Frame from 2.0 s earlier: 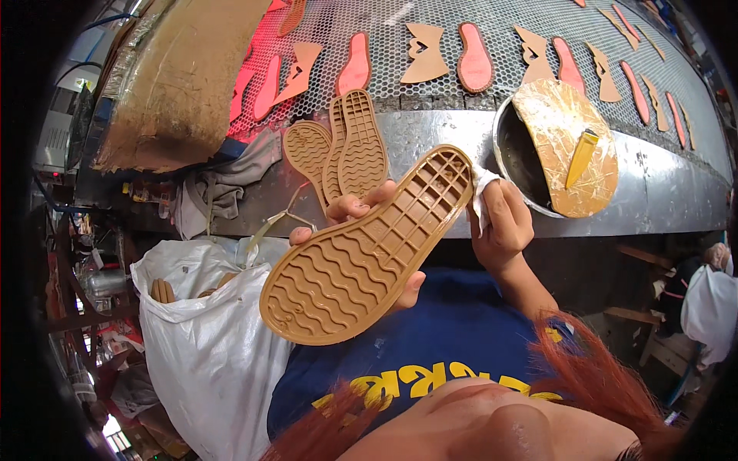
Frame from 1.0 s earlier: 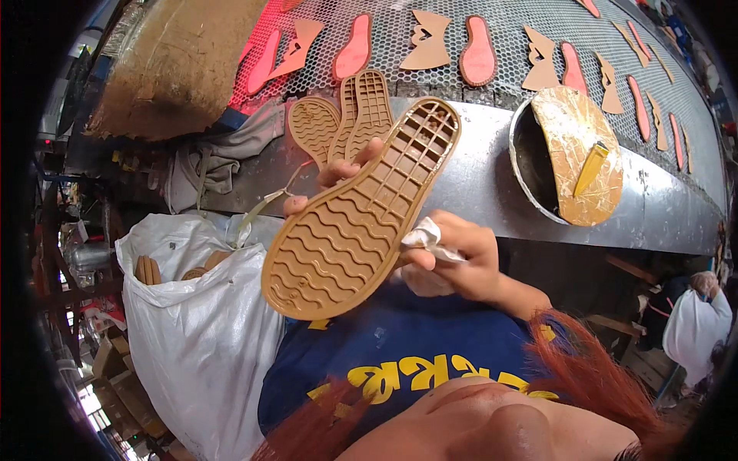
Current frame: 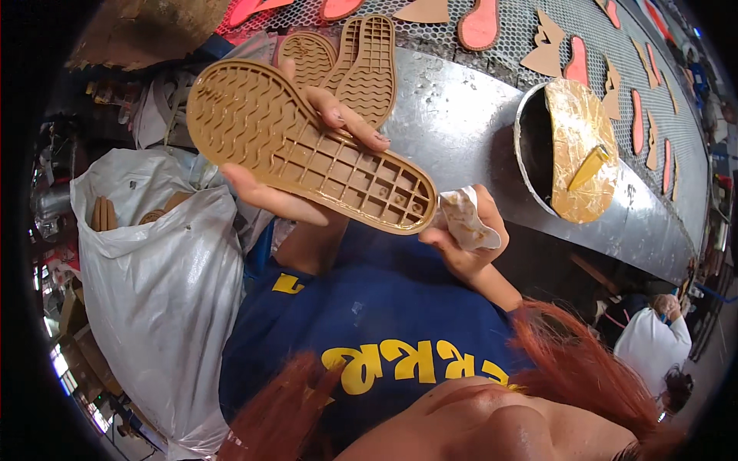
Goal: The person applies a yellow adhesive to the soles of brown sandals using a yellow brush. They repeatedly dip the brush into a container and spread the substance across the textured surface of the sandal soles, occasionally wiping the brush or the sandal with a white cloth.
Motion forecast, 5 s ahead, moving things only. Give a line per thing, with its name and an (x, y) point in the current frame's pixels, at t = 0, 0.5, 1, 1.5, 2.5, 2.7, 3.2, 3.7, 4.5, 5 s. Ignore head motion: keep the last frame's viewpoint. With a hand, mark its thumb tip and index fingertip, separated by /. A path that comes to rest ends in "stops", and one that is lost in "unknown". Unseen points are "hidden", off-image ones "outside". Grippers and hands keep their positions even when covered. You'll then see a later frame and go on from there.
brown rubber sandal sole: (302, 152) (305, 157) (308, 129) (350, 109) (406, 2) outside outside stops
brown rubber sandal sole: (370, 74) (370, 74) (370, 74) (370, 74) (370, 74) (370, 74) (374, 66) (366, 51) (393, 45) (440, 51)
crumpled white cloth: (467, 219) (452, 232) (473, 201) (437, 115) (447, 114) stops
yellow glue brush: (588, 168) (588, 168) (588, 168) (588, 168) (588, 168) (588, 168) (600, 163) (576, 145) (562, 156) (558, 155)
left hand: (212, 176)/(301, 57) (217, 188)/(292, 73) (230, 150)/(331, 83) (277, 89)/(375, 68) (368, 105)/(335, 75) (372, 106)/(343, 75) (367, 126)/(344, 72) (328, 83)/(319, 63) (408, 96)/(404, 79) (435, 85)/(441, 74)
right hand: (409, 239)/(442, 199) (409, 234)/(436, 216) (459, 194)/(466, 179) (473, 151)/(473, 140) (468, 77)/(440, 41) (447, 8)/outside (563, 163)/(575, 161) (569, 161)/(589, 165) (567, 155)/(573, 157) (575, 160)/(572, 154)

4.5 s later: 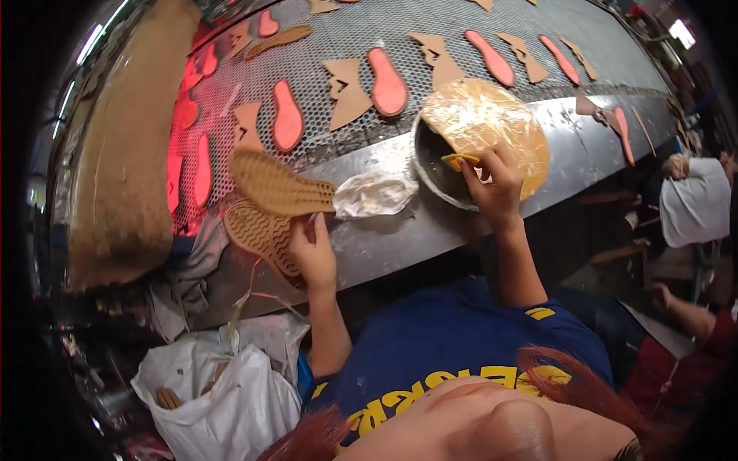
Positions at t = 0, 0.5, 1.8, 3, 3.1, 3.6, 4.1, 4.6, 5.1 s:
brown rubber sandal sole: (280, 188) (316, 166) (401, 198) (393, 206) (391, 207) (379, 209) (374, 216) (392, 223) (411, 245)
yellow glue brush: (464, 163) (463, 164) (451, 144) (417, 190) (414, 198) (413, 242) (419, 265) (420, 269) (425, 271)
left hand: (319, 215)/(309, 204) (332, 193)/(331, 179) (364, 232)/(403, 209) (362, 235)/(393, 202) (357, 233)/(391, 202) (336, 227)/(387, 201) (323, 223)/(387, 196) (330, 217)/(397, 197) (336, 222)/(408, 218)
right hand: (465, 160)/(470, 157) (476, 156)/(471, 153) (494, 160)/(477, 140) (456, 213)/(444, 190) (453, 222)/(442, 198) (450, 258)/(439, 242) (469, 273)/(451, 260) (481, 253)/(457, 252) (478, 239)/(457, 243)

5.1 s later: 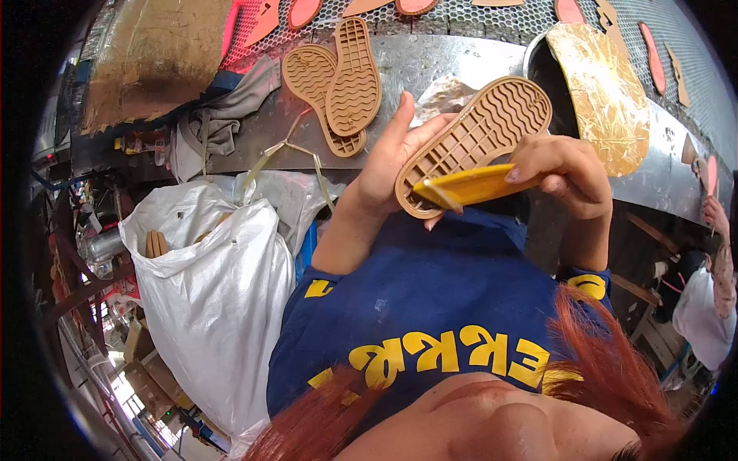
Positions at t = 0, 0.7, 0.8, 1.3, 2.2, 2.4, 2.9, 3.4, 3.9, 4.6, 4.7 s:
brown rubber sandal sole: (475, 144) (385, 93) (388, 104) (390, 105) (409, 122) (414, 126) (406, 124) (403, 123) (419, 127) (436, 130) (444, 129)
yellow glue brush: (473, 186) (534, 127) (540, 121) (562, 98) (544, 99) (530, 106) (486, 135) (435, 151) (417, 171) (414, 178) (418, 178)
left hand: (395, 90)/(476, 121) (429, 129)/(404, 54) (441, 148)/(414, 68) (433, 140)/(393, 66) unknown
right hand: (548, 182)/(523, 173) (559, 114)/(561, 110) (551, 113)/(552, 105) (570, 104)/(564, 95) (534, 139)/(545, 101) (534, 149)/(538, 110) (482, 187)/(495, 142) (434, 207)/(448, 155) (425, 237)/(438, 165) (445, 268)/(444, 184) (450, 267)/(450, 186)

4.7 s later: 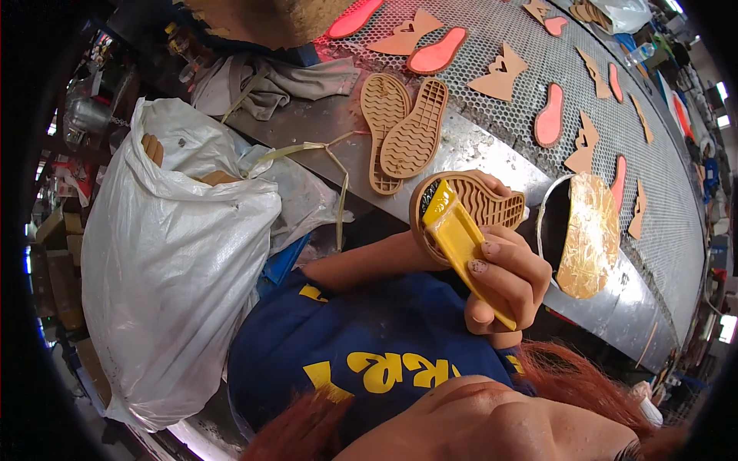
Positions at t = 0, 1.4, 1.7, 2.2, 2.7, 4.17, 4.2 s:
brown rubber sandal sole: (466, 213) (464, 201) (448, 203) (481, 214) (534, 6) (538, 20) (538, 20)
brown rubber sandal sole: (416, 129) (416, 129) (416, 129) (416, 129) (416, 129) (442, 93) (448, 95)
yellow glue brush: (464, 248) (505, 177) (472, 184) (532, 208) (581, 243) (570, 231) (574, 231)
left hand: (450, 177)/(484, 176) (433, 147)/(481, 174) (429, 149)/(472, 165) (450, 159)/(485, 178) (502, 68)/(484, 42) (447, 146)/(438, 104) (451, 142)/(442, 102)
right hand: (463, 317)/(482, 262) (508, 212)/(510, 203) (489, 221)/(488, 209) (547, 232)/(553, 221) (593, 271)/(597, 262) (584, 245)/(581, 234) (589, 248)/(587, 235)

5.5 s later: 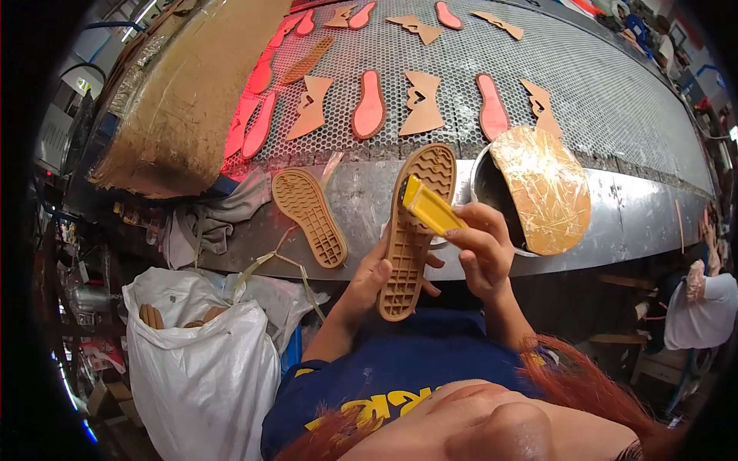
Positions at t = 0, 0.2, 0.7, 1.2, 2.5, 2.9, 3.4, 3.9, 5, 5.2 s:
brown rubber sandal sole: (413, 230) (407, 228) (398, 224) (397, 224) (343, 249) (351, 259) (348, 263) (340, 264) (357, 260) (359, 259)
yellow glue brush: (438, 211) (424, 233) (409, 264) (416, 275) (489, 211) (462, 236) (400, 267) (436, 233) (350, 286) (357, 277)
left hand: (386, 259)/(413, 217) (368, 242)/(406, 214) (360, 221)/(402, 207) (361, 214)/(400, 197) (397, 247)/(359, 212) (409, 254)/(371, 221) (395, 261)/(367, 221) (405, 255)/(373, 218) (403, 227)/(365, 205) (407, 229)/(369, 206)
right hand: (459, 251)/(454, 230) (444, 266)/(440, 249) (439, 293)/(430, 274) (455, 282)/(446, 279) (504, 218)/(499, 210) (479, 258)/(482, 239) (408, 300)/(423, 270) (442, 254)/(457, 239) (364, 334)/(376, 299) (366, 328)/(380, 293)

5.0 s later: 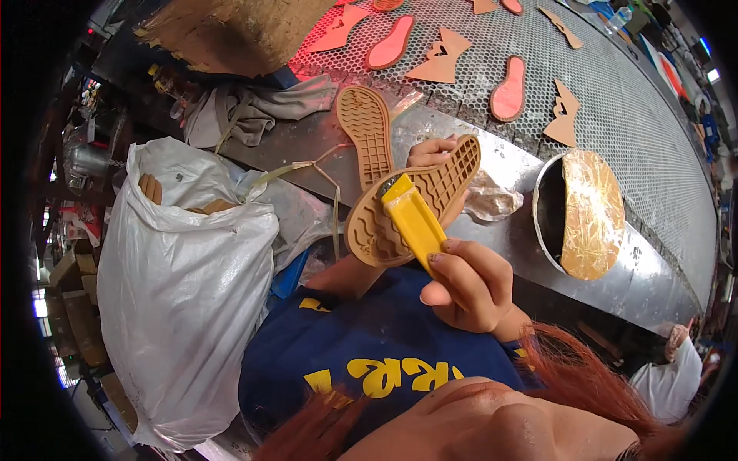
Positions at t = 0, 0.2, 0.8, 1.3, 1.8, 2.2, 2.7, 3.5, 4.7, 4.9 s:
brown rubber sandal sole: (413, 203) (416, 203) (444, 207) (433, 177) (447, 183) (452, 189) (458, 190) (470, 198) outside outside
brown rubber sandal sole: (368, 135) (368, 135) (368, 135) (368, 135) (368, 135) (368, 135) (368, 135) (368, 135) (368, 135) (385, 137)
yellow glue brush: (417, 228) (430, 222) (412, 224) (468, 216) (518, 145) (530, 167) (483, 210) (522, 183) (583, 223) (576, 221)
left hand: (469, 190)/(448, 152) (471, 193)/(453, 155) (489, 235)/(485, 194) (465, 208)/(478, 176) (430, 173)/(468, 161) (436, 179)/(476, 169) (440, 169)/(479, 167) (445, 174)/(481, 172) (392, 173)/(365, 132) (384, 170)/(357, 123)
right hand: (411, 285)/(441, 252) (417, 279)/(447, 248) (413, 303)/(435, 266) (468, 263)/(500, 256) (530, 176)/(532, 165) (541, 196)/(548, 185) (501, 243)/(505, 234) (536, 213)/(545, 199) (591, 233)/(597, 227) (581, 231)/(586, 225)

